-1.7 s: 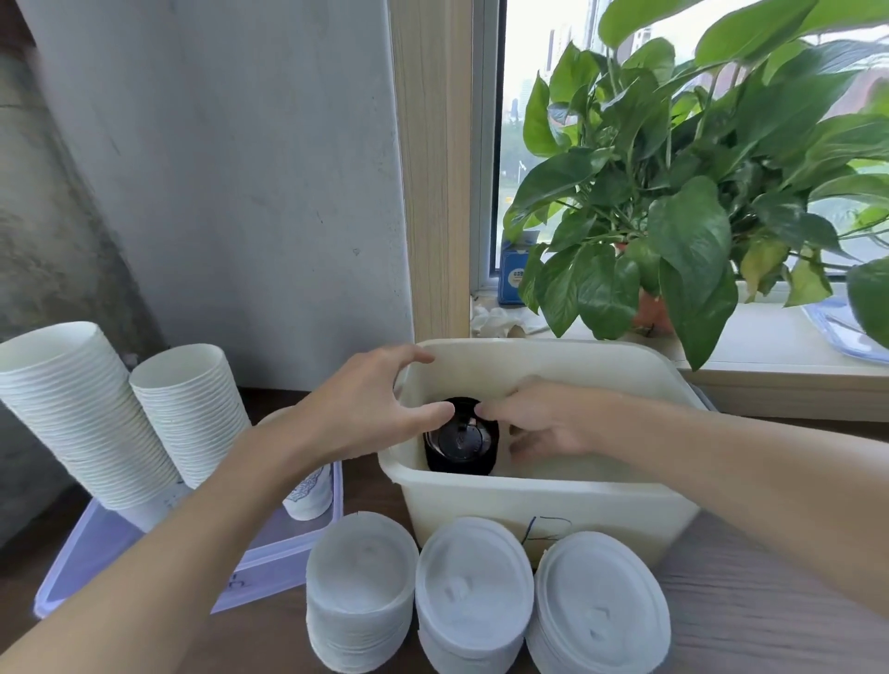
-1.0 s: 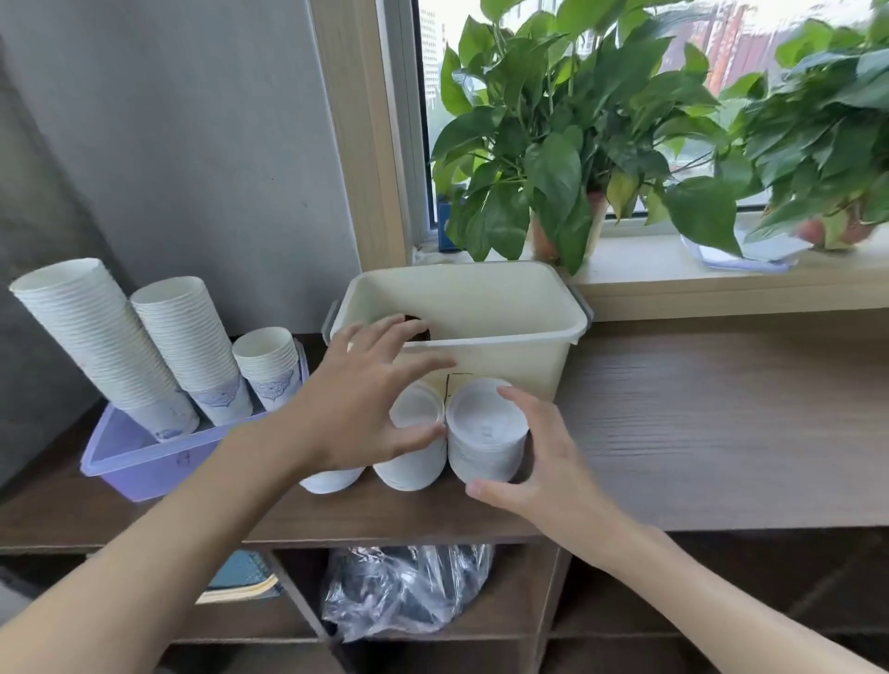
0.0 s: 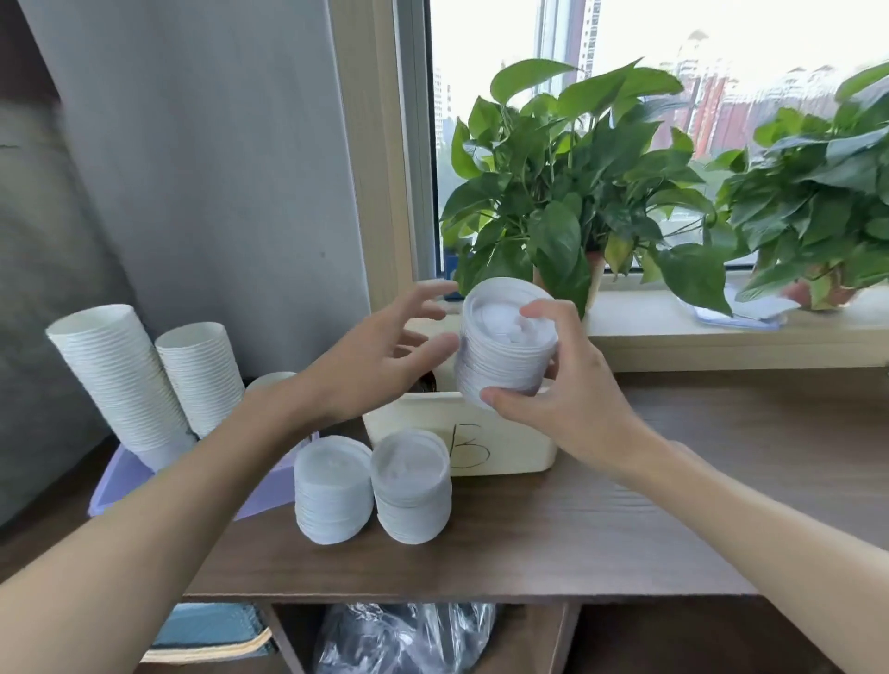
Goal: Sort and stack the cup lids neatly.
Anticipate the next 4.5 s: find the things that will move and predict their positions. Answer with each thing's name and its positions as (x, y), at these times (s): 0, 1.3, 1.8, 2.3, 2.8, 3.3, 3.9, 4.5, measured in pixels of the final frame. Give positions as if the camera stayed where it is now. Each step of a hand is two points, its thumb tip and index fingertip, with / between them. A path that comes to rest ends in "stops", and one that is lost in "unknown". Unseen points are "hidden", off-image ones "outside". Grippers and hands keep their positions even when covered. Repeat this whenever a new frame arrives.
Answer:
stack of white cup lids: (503, 343) (455, 362) (461, 376) (463, 376) (463, 369) (463, 369) (463, 369) hidden
stack of white cup lids: (411, 485) (411, 485) (411, 485) (411, 485) (411, 485) (411, 485) (415, 478) (447, 367)
left hand: (462, 337)/(465, 284) (425, 369)/(430, 328) (426, 373)/(430, 331) (426, 371)/(431, 333) (411, 375)/(417, 354) (377, 478)/(386, 432) (378, 504)/(392, 449) (371, 420)/(378, 390)
right hand: (479, 396)/(518, 316) (456, 390)/(453, 335) (464, 405)/(459, 352) (471, 403)/(464, 353) (440, 361)/(452, 323) (403, 530)/(415, 439) (397, 533)/(423, 452) (427, 420)/(461, 338)

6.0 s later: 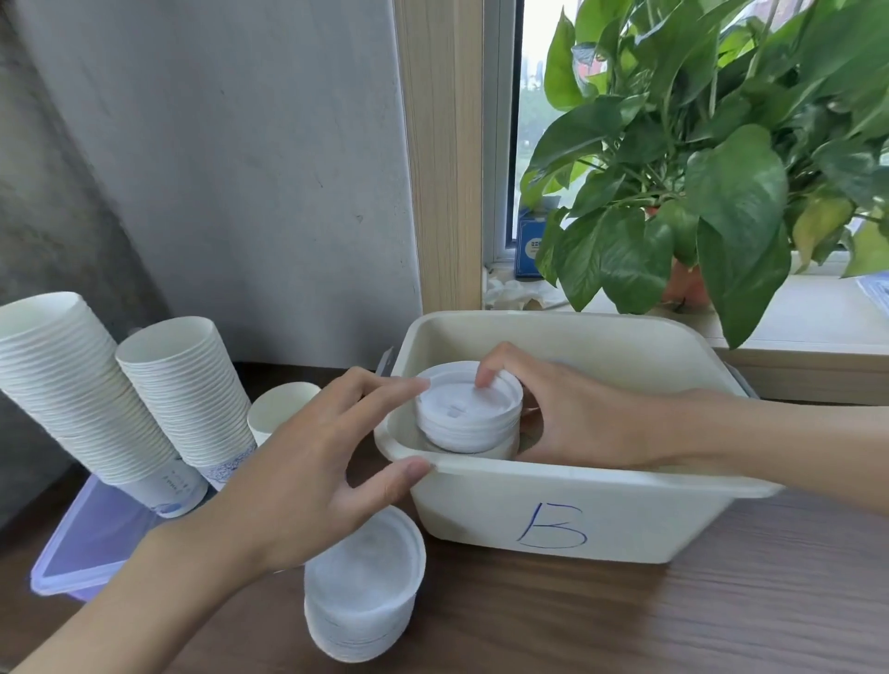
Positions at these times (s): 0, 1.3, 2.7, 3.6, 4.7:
stack of white cup lids: (469, 413) (520, 414) (502, 435) hidden (504, 435)
left hand: (424, 464)/(435, 385) (499, 440)/(498, 417) (500, 427)/(505, 370) (332, 586)/(344, 515) (336, 650)/(324, 527)
right hand: (493, 464)/(484, 388) (535, 419)/(513, 398) (540, 438)/(533, 378) (372, 570)/(376, 487) (340, 667)/(357, 529)

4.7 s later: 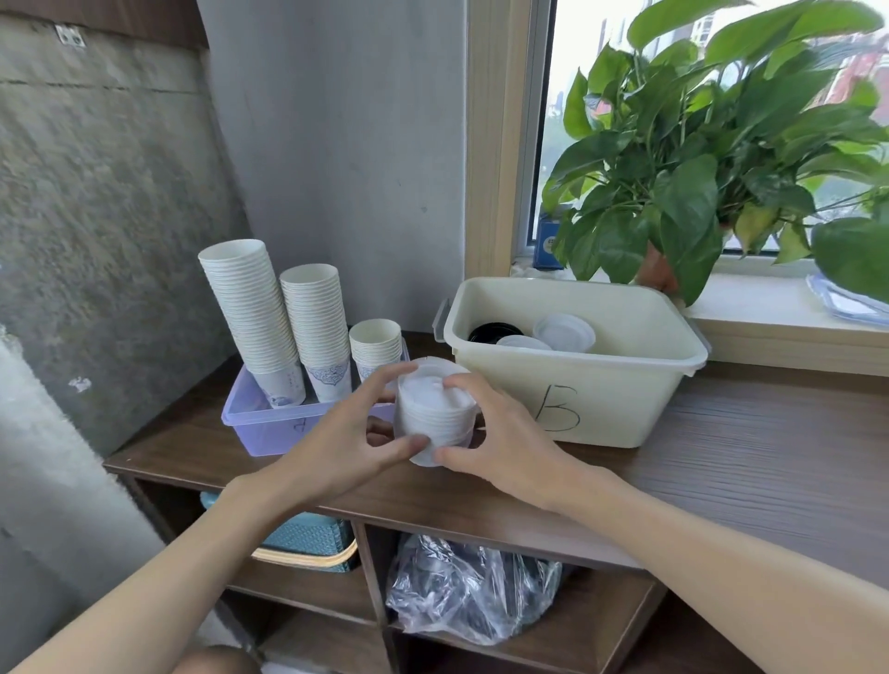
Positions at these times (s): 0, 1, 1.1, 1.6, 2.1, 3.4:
stack of white cup lids: (435, 410) (591, 268) (602, 272) (628, 309) (633, 341) (617, 365)
left hand: (429, 438)/(426, 366) (608, 268)/(585, 223) (623, 272)/(598, 220) (643, 312)/(632, 267) (631, 353)/(634, 313) (602, 369)/(619, 341)
right hand: (430, 450)/(438, 381) (583, 304)/(612, 225) (595, 306)/(622, 234) (645, 334)/(660, 274) (658, 353)/(659, 302) (659, 355)/(658, 298)

